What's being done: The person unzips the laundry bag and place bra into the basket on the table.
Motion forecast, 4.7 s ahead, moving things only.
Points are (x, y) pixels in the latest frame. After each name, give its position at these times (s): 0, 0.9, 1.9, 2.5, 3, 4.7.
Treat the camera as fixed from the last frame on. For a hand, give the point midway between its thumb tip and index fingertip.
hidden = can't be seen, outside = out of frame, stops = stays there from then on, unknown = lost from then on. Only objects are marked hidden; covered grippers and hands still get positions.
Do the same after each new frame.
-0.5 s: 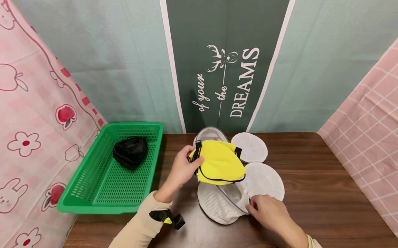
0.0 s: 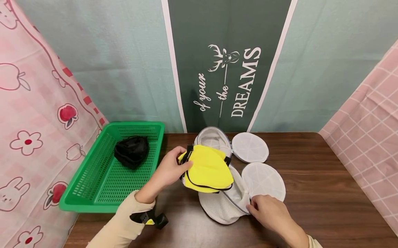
yellow bra with black straps: (208, 169) (150, 161) (125, 176) (128, 179) (127, 183) (127, 182)
left hand: (193, 160) (137, 157) (109, 169) (113, 173) (113, 175) (111, 157)

